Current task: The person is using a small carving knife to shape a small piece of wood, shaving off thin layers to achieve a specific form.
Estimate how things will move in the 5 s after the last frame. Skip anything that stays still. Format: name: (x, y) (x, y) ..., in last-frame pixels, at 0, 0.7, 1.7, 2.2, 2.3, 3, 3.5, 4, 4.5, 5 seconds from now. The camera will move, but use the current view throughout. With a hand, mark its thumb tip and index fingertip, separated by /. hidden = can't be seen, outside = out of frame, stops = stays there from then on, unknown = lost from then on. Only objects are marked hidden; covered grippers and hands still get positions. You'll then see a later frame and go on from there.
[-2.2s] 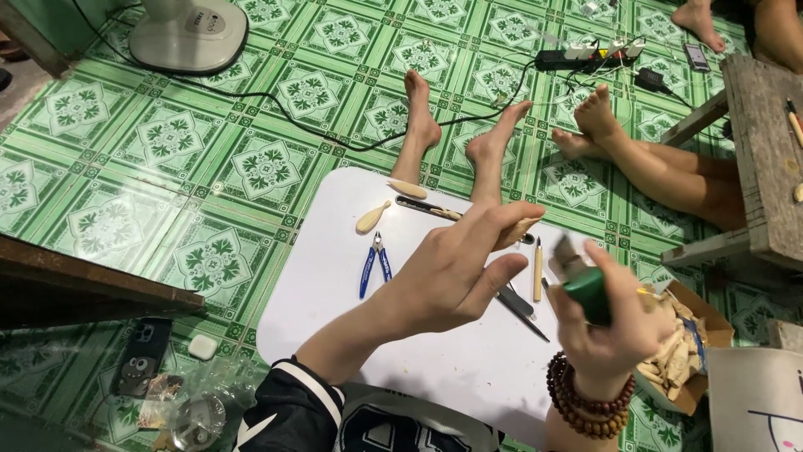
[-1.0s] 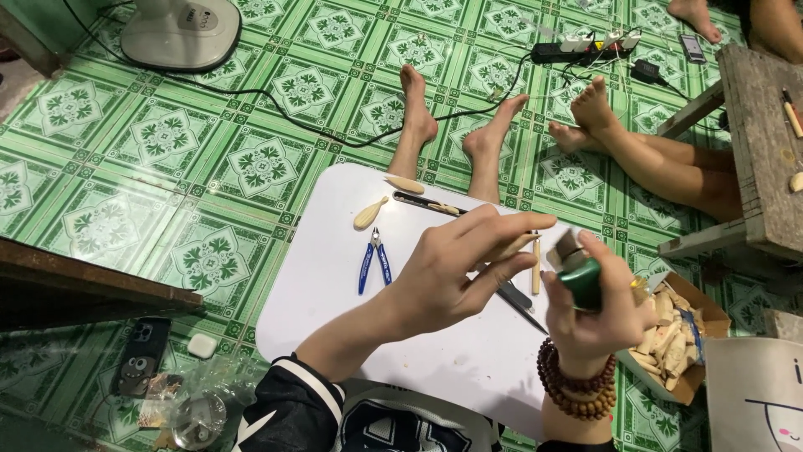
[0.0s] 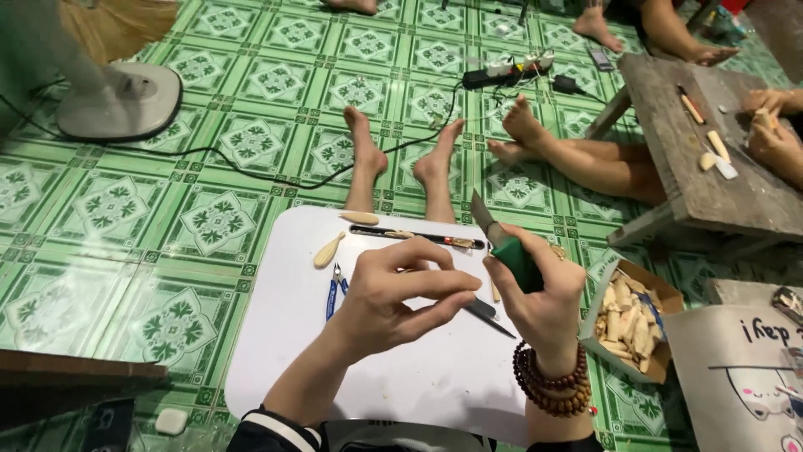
green-handled utility knife: (508, 247) (510, 251) (499, 270) (491, 275) (489, 276) (477, 266) (474, 272) (481, 276) (481, 274) (487, 277)
left hand: (469, 293)/(476, 290) (408, 231)/(446, 232) (437, 247)/(462, 219) (436, 248)/(455, 221) (438, 257)/(463, 225) (448, 269)/(460, 246) (447, 273)/(461, 241) (455, 275)/(475, 237) stops
right hand: (482, 250)/(497, 225) (493, 270)/(504, 236) (476, 284)/(491, 244) (469, 294)/(482, 251) (467, 297)/(477, 254) (455, 277)/(481, 230) (456, 281)/(477, 236) (459, 289)/(480, 243) (460, 285)/(483, 242) (467, 287)/(488, 244)

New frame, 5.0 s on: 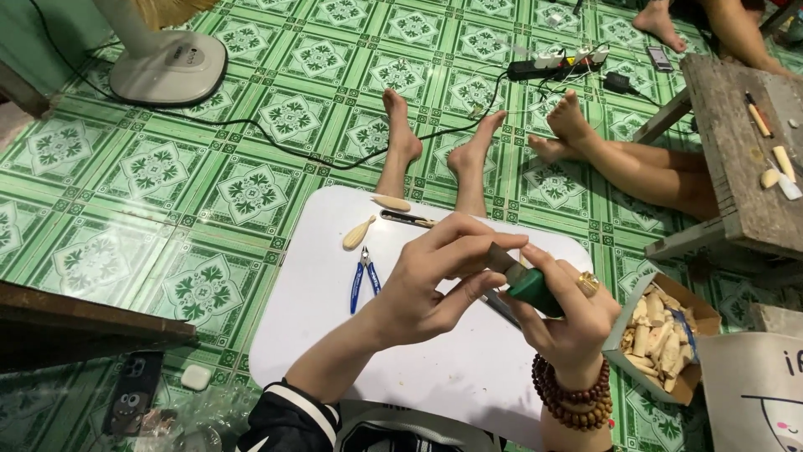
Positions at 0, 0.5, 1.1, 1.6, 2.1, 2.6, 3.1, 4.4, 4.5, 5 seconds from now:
green-handled utility knife: (526, 281) (558, 270) (535, 285) (538, 284) (547, 278) (528, 279) (562, 272) (530, 282) (524, 280) (524, 277)
small tapered pale wood piece: hidden (495, 249) hidden hidden (483, 248) (492, 249) (475, 246) (486, 247) (490, 250) (482, 254)
left hand: (497, 280)/(523, 246) (492, 264)/(517, 231) (501, 289)/(520, 250) (503, 281)/(510, 257) (496, 269)/(505, 232) (501, 280)/(505, 237) (505, 274)/(485, 240) (507, 281)/(499, 231) (509, 286)/(501, 239) (508, 271)/(489, 254)
right hand: (502, 290)/(531, 248) (528, 268)/(561, 238) (508, 293)/(533, 252) (519, 285)/(544, 245) (519, 278)/(548, 243) (507, 280)/(531, 243) (534, 259)/(573, 240) (504, 291)/(527, 249) (499, 290)/(519, 249) (507, 267)/(533, 242)

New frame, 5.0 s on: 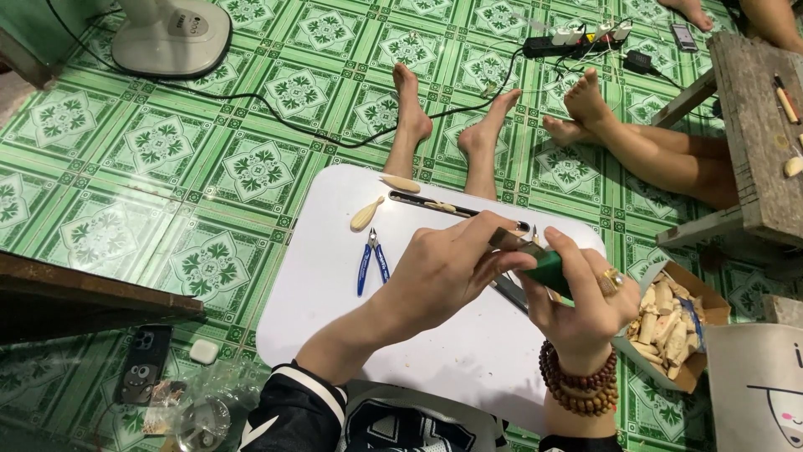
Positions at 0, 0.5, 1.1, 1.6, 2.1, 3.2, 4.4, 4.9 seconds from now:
green-handled utility knife: (542, 264) (541, 268) (608, 257) (576, 269) (544, 278) (542, 273) (572, 256) (541, 272)
small tapered pale wood piece: (502, 239) (502, 237) (492, 234) (501, 231) (512, 247) hidden (493, 216) (500, 236)
left hand: (529, 258)/(510, 239) (526, 284)/(520, 243) (521, 256)/(503, 239) (505, 243)/(516, 215) (515, 281)/(523, 240) (518, 259)/(522, 234) (485, 237)/(516, 196) (504, 268)/(528, 212)
right hand: (524, 253)/(553, 228) (523, 282)/(543, 236) (578, 248)/(619, 220) (544, 269)/(579, 236) (521, 287)/(550, 242) (523, 270)/(555, 236) (542, 260)/(576, 227) (515, 284)/(539, 241)

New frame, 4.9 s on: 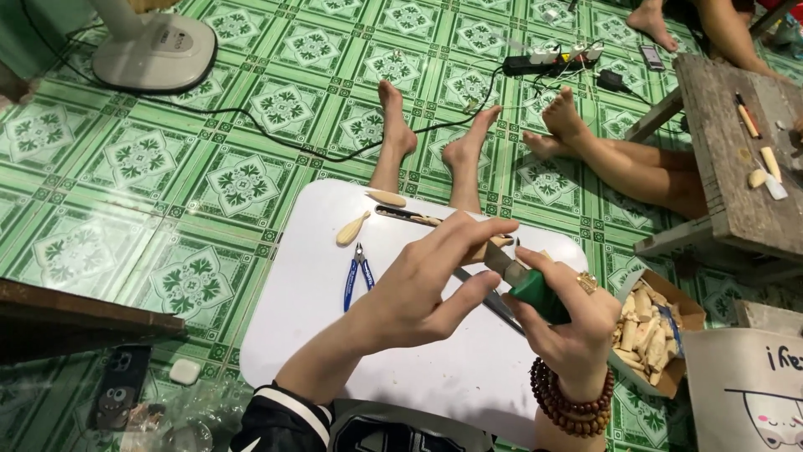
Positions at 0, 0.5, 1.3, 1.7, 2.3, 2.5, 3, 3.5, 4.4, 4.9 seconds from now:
green-handled utility knife: (526, 282) (608, 274) (543, 297) (522, 290) (519, 284) (521, 281) (520, 286) (519, 282) (575, 266) (571, 265)
left hand: (490, 278)/(512, 224) (481, 253)/(502, 212) (485, 261)/(510, 211) (508, 295)/(515, 230) (505, 286)/(504, 244) (509, 280)/(503, 249) (512, 294)/(512, 225) (506, 286)/(506, 234) (490, 258)/(499, 221) (478, 262)/(498, 209)
right hand: (501, 295)/(523, 252) (580, 266)/(601, 237) (513, 317)/(530, 267) (492, 306)/(513, 261) (495, 292)/(519, 256) (501, 285)/(525, 251) (499, 303)/(518, 261) (495, 295)/(514, 258) (543, 266)/(575, 240) (539, 267)/(570, 240)

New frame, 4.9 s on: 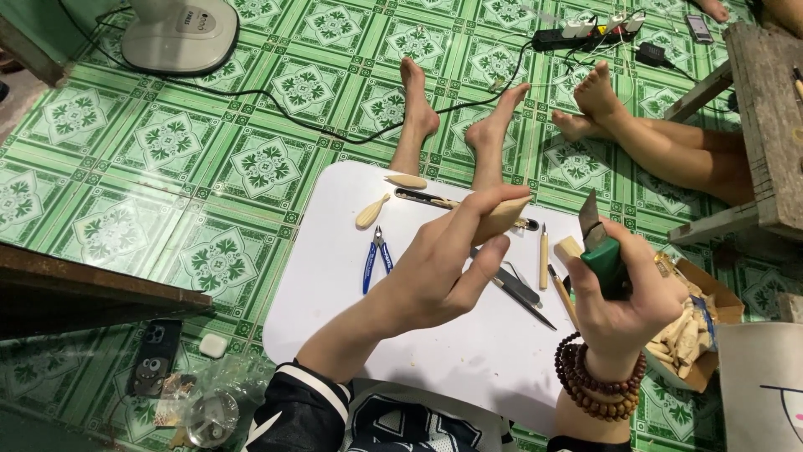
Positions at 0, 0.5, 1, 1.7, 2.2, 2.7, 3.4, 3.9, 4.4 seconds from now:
green-handled utility knife: (600, 251) (545, 266) (544, 266) (546, 267) (545, 264) (552, 259) (548, 259) (548, 262) (612, 254)
small tapered pale wood piece: (501, 217) (520, 220) (530, 228) (530, 230) (530, 226) (525, 222) (528, 229) (527, 231) (494, 218)
left hand: (497, 247)/(520, 191) (516, 266)/(535, 192) (529, 266)/(542, 200) (536, 270)/(542, 198) (538, 269)/(544, 201) (537, 259)/(540, 206) (536, 261)/(533, 219) (535, 261)/(535, 221) (503, 228)/(520, 214)
right hand: (565, 253)/(600, 224) (518, 275)/(546, 234) (520, 273)/(546, 234) (521, 276)/(547, 237) (522, 270)/(548, 233) (526, 262)/(554, 228) (519, 261)/(552, 229) (525, 260)/(552, 229) (580, 248)/(619, 220)

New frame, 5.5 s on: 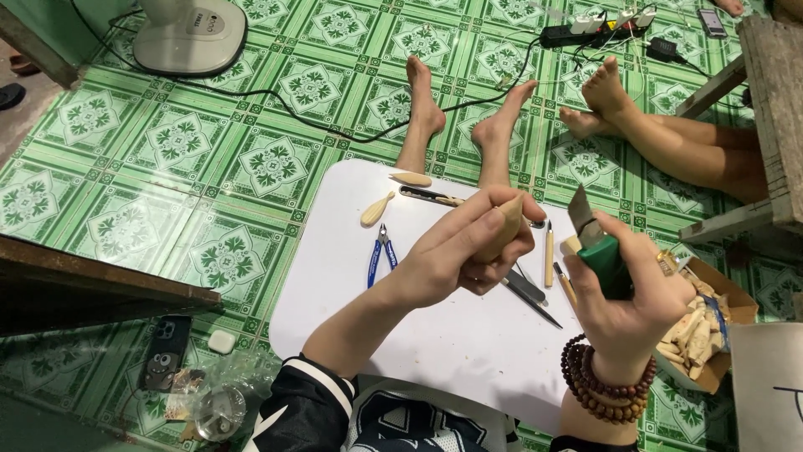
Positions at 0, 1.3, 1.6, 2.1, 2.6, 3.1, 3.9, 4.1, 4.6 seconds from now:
green-handled utility knife: (598, 251) (555, 275) (554, 271) (612, 273) (573, 269) (554, 283) (620, 275) (586, 286) (559, 288)
small tapered pale wood piece: (501, 229) (527, 237) (514, 238) (511, 229) (503, 239) (516, 254) (512, 248) (512, 247) (536, 259)
left hand: (499, 215)/(536, 213) (537, 272)/(555, 217) (538, 264)/(546, 226) (512, 243)/(539, 208) (517, 273)/(546, 206) (537, 299)/(541, 234) (532, 270)/(540, 224) (520, 264)/(540, 226) (546, 292)/(554, 246)
right hand: (561, 244)/(599, 217) (532, 278)/(563, 236) (533, 268)/(572, 232) (578, 272)/(612, 237) (538, 278)/(572, 234) (523, 290)/(553, 246) (583, 272)/(624, 236) (553, 289)/(587, 246) (531, 289)/(569, 249)

